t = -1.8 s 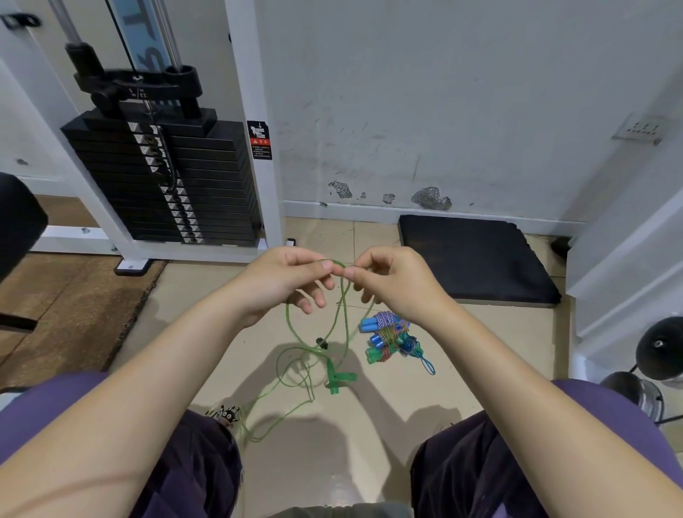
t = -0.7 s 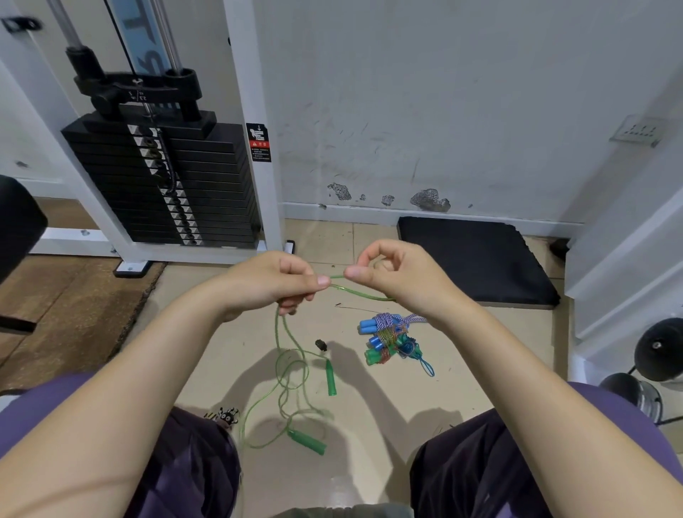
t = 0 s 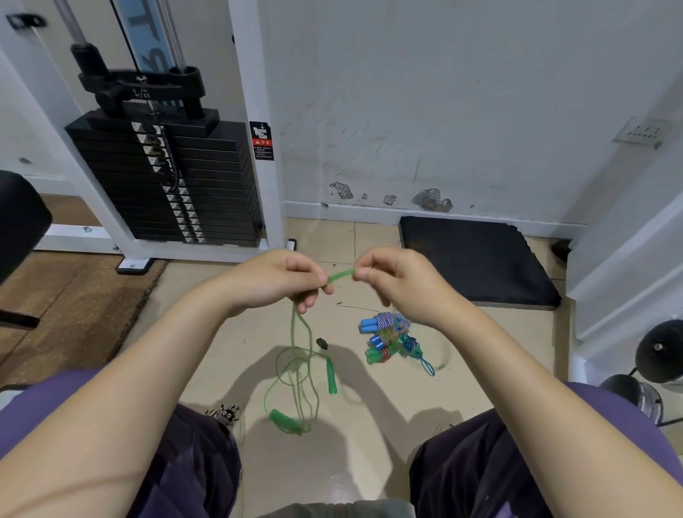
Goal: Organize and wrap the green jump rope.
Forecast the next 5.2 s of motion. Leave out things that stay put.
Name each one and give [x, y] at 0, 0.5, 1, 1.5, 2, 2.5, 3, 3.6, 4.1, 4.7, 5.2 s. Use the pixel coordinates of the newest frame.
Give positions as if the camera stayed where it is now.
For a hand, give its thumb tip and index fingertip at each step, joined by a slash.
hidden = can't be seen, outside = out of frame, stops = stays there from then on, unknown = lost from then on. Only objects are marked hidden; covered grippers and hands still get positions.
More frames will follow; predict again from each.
green jump rope: [300, 355] [303, 349] [325, 363] [317, 347] [326, 355] [309, 337] [325, 359] [343, 347] [324, 346] [328, 337] [327, 333]
left hand: [325, 277]/[327, 296] [346, 293]/[336, 315] [317, 302]/[303, 313] [309, 312]/[300, 320] [324, 314]/[321, 321] [337, 292]/[336, 308] [336, 284]/[335, 300] [334, 276]/[325, 297] [340, 273]/[333, 302] [341, 256]/[317, 295] [337, 261]/[323, 288]
right hand: [357, 271]/[357, 279] [331, 312]/[352, 221] [368, 261]/[370, 268] [363, 268]/[368, 277] [356, 267]/[363, 274] [366, 256]/[368, 267] [346, 286]/[352, 287] [343, 282]/[352, 284] [337, 294]/[343, 289] [335, 283]/[341, 285] [346, 273]/[351, 272]

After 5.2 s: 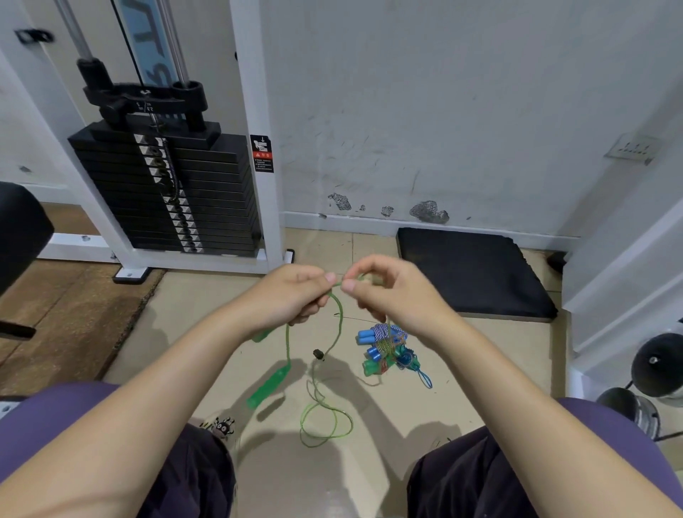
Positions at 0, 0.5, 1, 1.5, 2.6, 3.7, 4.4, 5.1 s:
green jump rope: [324, 346] [332, 348] [323, 338] [318, 294] [319, 256] [354, 323] [344, 301] [345, 269]
left hand: [335, 274]/[321, 301] [337, 279]/[329, 305] [338, 279]/[332, 304] [334, 313]/[320, 303] [322, 263]/[313, 277] [346, 323]/[338, 329] [343, 297]/[345, 302] [336, 272]/[338, 289]
right hand: [344, 286]/[349, 285] [342, 292]/[344, 289] [353, 282]/[357, 278] [361, 286]/[367, 289] [363, 291]/[366, 295] [340, 291]/[355, 304] [346, 279]/[358, 286] [370, 250]/[346, 265]

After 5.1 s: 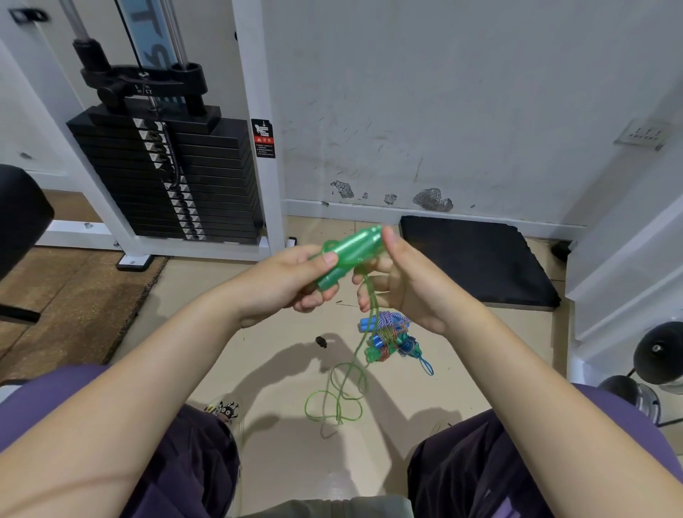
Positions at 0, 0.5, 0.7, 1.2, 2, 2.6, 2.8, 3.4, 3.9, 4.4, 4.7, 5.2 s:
green jump rope: [348, 253] [338, 231] [338, 241] [335, 252] [354, 304] [346, 308] [353, 308] [322, 262] [360, 313] [330, 230] [298, 213] [346, 308]
left hand: [339, 256]/[341, 274] [329, 239]/[320, 254] [328, 247]/[316, 256] [325, 248]/[310, 257] [361, 299]/[346, 314] [358, 308]/[334, 320] [358, 308]/[333, 319] [331, 260]/[306, 282] [359, 319]/[334, 325] [327, 232]/[315, 258] [294, 209]/[292, 238] [344, 309]/[318, 319]
right hand: [373, 234]/[348, 250] [344, 274]/[336, 292] [333, 279]/[350, 298] [334, 293]/[345, 300] [345, 265]/[367, 284] [336, 273]/[354, 276] [341, 276]/[351, 290] [340, 284]/[351, 291] [342, 287]/[361, 275] [343, 277]/[335, 256] [331, 280]/[330, 293] [347, 271]/[366, 275]

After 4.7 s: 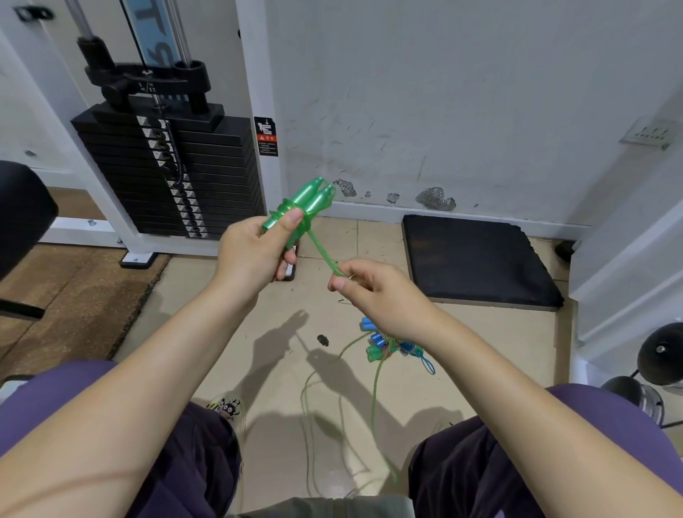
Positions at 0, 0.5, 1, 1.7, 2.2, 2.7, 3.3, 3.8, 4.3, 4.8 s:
green jump rope: [301, 210] [348, 306] [354, 291] [312, 222] [354, 291] [357, 303] [357, 296] [316, 224] [356, 289] [344, 309]
left hand: [296, 207]/[295, 236] [346, 307]/[320, 316] [354, 297]/[339, 304] [305, 215]/[306, 246] [352, 290]/[331, 307] [363, 292]/[337, 317] [356, 300]/[340, 308] [312, 221]/[308, 246] [355, 295]/[341, 302] [359, 309]/[340, 327]
right hand: [333, 278]/[332, 291] [349, 269]/[369, 273] [355, 255]/[355, 268] [330, 284]/[319, 290] [366, 250]/[369, 262] [356, 261]/[364, 276] [351, 262]/[353, 276] [342, 278]/[341, 284] [361, 247]/[372, 265] [344, 262]/[355, 275]

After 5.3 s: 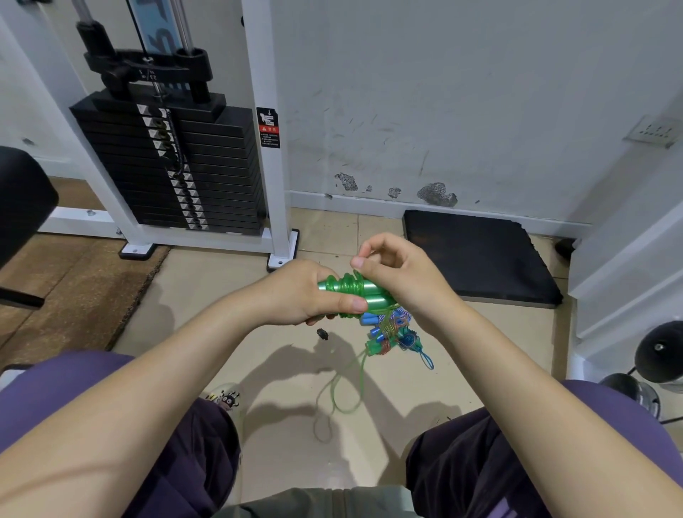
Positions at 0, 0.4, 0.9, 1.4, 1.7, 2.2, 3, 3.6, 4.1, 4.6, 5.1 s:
green jump rope: [355, 295] [321, 223] [310, 214] [335, 272] [351, 299] [337, 256] [314, 254] [352, 300] [346, 294] [336, 282] [335, 289]
left hand: [367, 302]/[331, 310] [330, 215]/[315, 255] [309, 198]/[310, 240] [349, 264]/[320, 294] [364, 306]/[331, 319] [352, 252]/[329, 280] [324, 243]/[299, 275] [374, 313]/[347, 319] [363, 305]/[352, 300] [349, 257]/[342, 284] [352, 268]/[345, 285]
right hand: [352, 261]/[356, 262] [350, 263]/[340, 273] [356, 260]/[345, 276] [361, 257]/[366, 264] [351, 269]/[355, 272] [364, 241]/[351, 248] [364, 242]/[365, 256] [369, 248]/[373, 269] [361, 257]/[358, 279] [374, 252]/[365, 259] [367, 294]/[376, 294]

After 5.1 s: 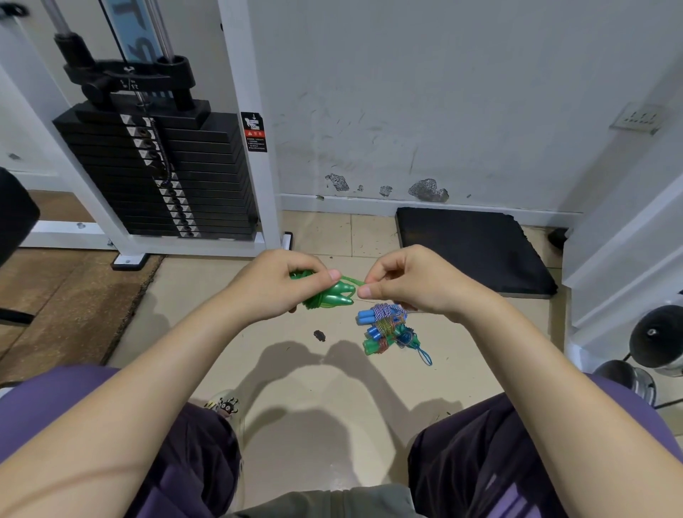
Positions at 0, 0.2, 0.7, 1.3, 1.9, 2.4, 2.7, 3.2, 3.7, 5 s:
green jump rope: [323, 290] [328, 298] [332, 299] [331, 291] [327, 277] [328, 276] [334, 281] [316, 308] [314, 325] [320, 301]
left hand: [338, 269]/[334, 286] [343, 279]/[337, 295] [350, 295]/[345, 300] [347, 291]/[349, 276] [338, 268]/[342, 267] [333, 256]/[332, 272] [342, 255]/[341, 277] [354, 282]/[342, 289] [353, 306]/[348, 303] [352, 295]/[330, 297]
right hand: [356, 294]/[365, 294] [359, 292]/[367, 293] [363, 293]/[367, 291] [355, 281]/[352, 291] [348, 285]/[347, 274] [349, 270]/[362, 265] [384, 233]/[392, 236] [353, 256]/[353, 268] [340, 284]/[370, 297] [352, 275]/[386, 276]

